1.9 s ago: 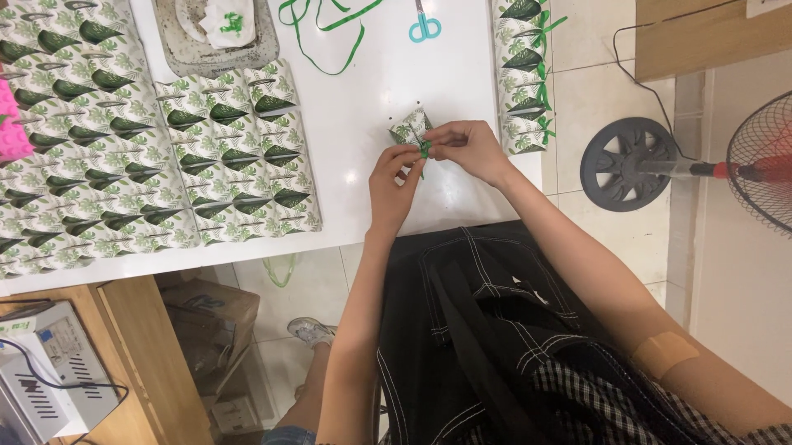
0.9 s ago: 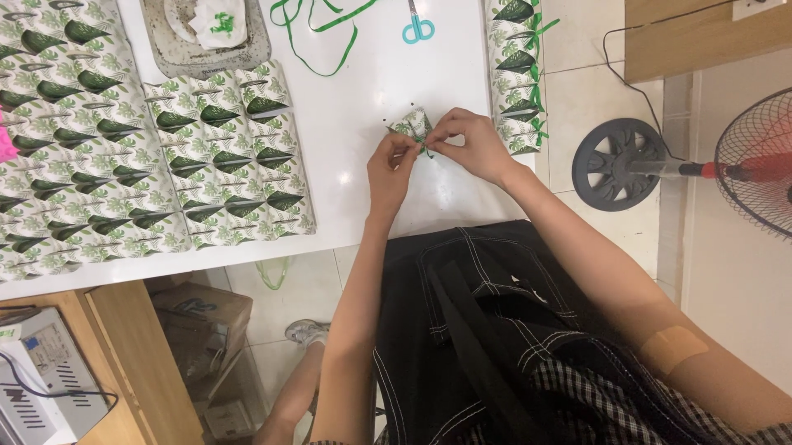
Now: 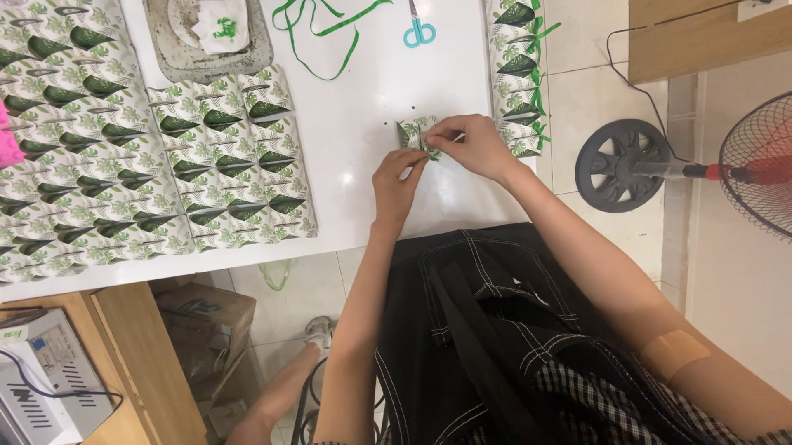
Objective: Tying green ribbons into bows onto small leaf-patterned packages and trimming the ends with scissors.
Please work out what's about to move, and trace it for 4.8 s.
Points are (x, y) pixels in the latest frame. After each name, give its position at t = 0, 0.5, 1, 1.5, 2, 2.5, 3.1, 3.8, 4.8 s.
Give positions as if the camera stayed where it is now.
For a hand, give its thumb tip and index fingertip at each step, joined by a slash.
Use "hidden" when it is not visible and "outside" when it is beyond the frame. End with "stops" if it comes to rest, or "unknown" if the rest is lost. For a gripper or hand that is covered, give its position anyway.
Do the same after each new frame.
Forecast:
green ribbon bow: (429, 152) (427, 153) (424, 149) (422, 145) (421, 149) (418, 151) stops
left hand: (423, 160)/(423, 153) (425, 164)/(427, 157) (422, 152)/(415, 147) (421, 151)/(417, 150) (421, 159)/(415, 154) (415, 157)/(410, 148) (410, 157)/(405, 152) (414, 158)/(408, 157) (413, 162)/(412, 157)

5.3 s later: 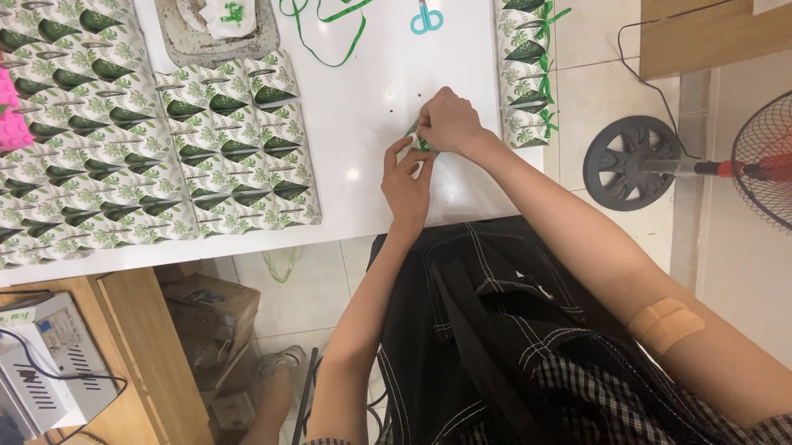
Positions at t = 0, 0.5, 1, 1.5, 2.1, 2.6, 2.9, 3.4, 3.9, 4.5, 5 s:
small leaf-patterned package: (421, 140) (422, 139) (425, 136) (443, 132) (450, 125) (451, 122) (450, 121) (444, 118) stops
green ribbon bow: (423, 145) (425, 145) (429, 151) (445, 150) (455, 143) (454, 140) (454, 137) (452, 132) stops
left hand: (431, 159)/(431, 155) (439, 161)/(435, 158) (409, 156)/(403, 116) (437, 152)/(438, 140) (446, 151)/(442, 143) (446, 145)/(442, 140) (440, 141)/(440, 138) (448, 147)/(442, 138) (445, 135)/(439, 134) stops
right hand: (424, 134)/(428, 132) (427, 129)/(428, 126) (450, 141)/(451, 138) (450, 167)/(450, 145) (464, 150)/(465, 132) (463, 150)/(463, 139) (466, 135)/(463, 131) (464, 123)/(457, 124) (471, 123)/(468, 116) (471, 117)/(468, 121) (465, 138)/(470, 132)

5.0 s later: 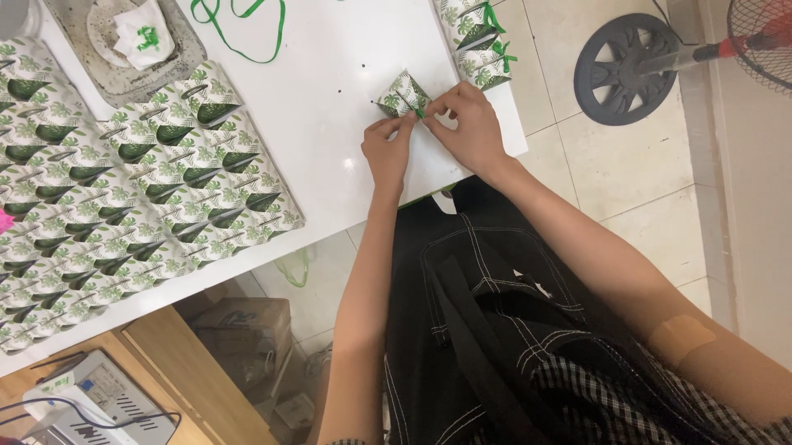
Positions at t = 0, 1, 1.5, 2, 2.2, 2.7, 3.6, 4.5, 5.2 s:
small leaf-patterned package: (403, 98) (414, 105) (414, 110) (412, 109) (411, 109) (412, 104) (413, 101) (400, 100) (405, 100)
green ribbon bow: (420, 112) (425, 125) (423, 129) (421, 128) (420, 127) (413, 123) (414, 121) (419, 107) (418, 88)
small leaf-patterned package with bow: (486, 68) (486, 68) (486, 68) (486, 68) (486, 68) (486, 68) (486, 68) (486, 68) (504, 78)
left hand: (412, 114)/(409, 119) (421, 131)/(421, 130) (414, 133)/(411, 139) (416, 137)/(419, 135) (418, 138)/(419, 136) (418, 141)/(398, 126) (406, 120)/(405, 118) (415, 133)/(406, 127) (415, 96)/(411, 81)
right hand: (427, 120)/(431, 112) (431, 138)/(433, 133) (428, 146)/(429, 145) (422, 147)/(431, 128) (427, 138)/(428, 125) (428, 121)/(427, 116) (423, 121)/(423, 116) (425, 100)/(422, 93) (423, 97)/(425, 96)

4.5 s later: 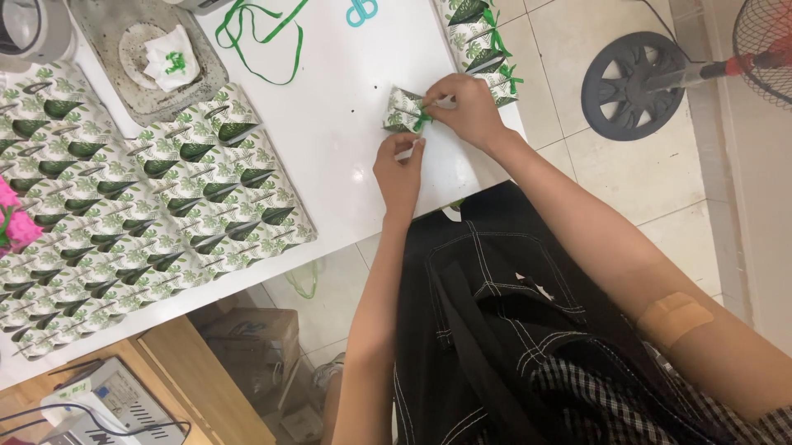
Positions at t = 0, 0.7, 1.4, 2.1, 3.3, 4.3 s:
small leaf-patterned package: (406, 111) (410, 111) (402, 120) (396, 128) (393, 133) (395, 134)
green ribbon bow: (423, 117) (422, 100) (414, 115) (408, 118) (404, 124) (406, 130)
small leaf-patterned package with bow: (497, 87) (502, 91) (505, 96) (498, 106) stops
left hand: (419, 142)/(411, 137) (419, 107)/(416, 93) (406, 120)/(406, 110) (409, 129)/(403, 118) (406, 135)/(397, 124) (406, 137)/(389, 118)
right hand: (429, 111)/(426, 104) (428, 108)/(429, 108) (497, 127)/(540, 58) (417, 124)/(414, 126) (419, 134)/(415, 139) (426, 144)/(423, 153)

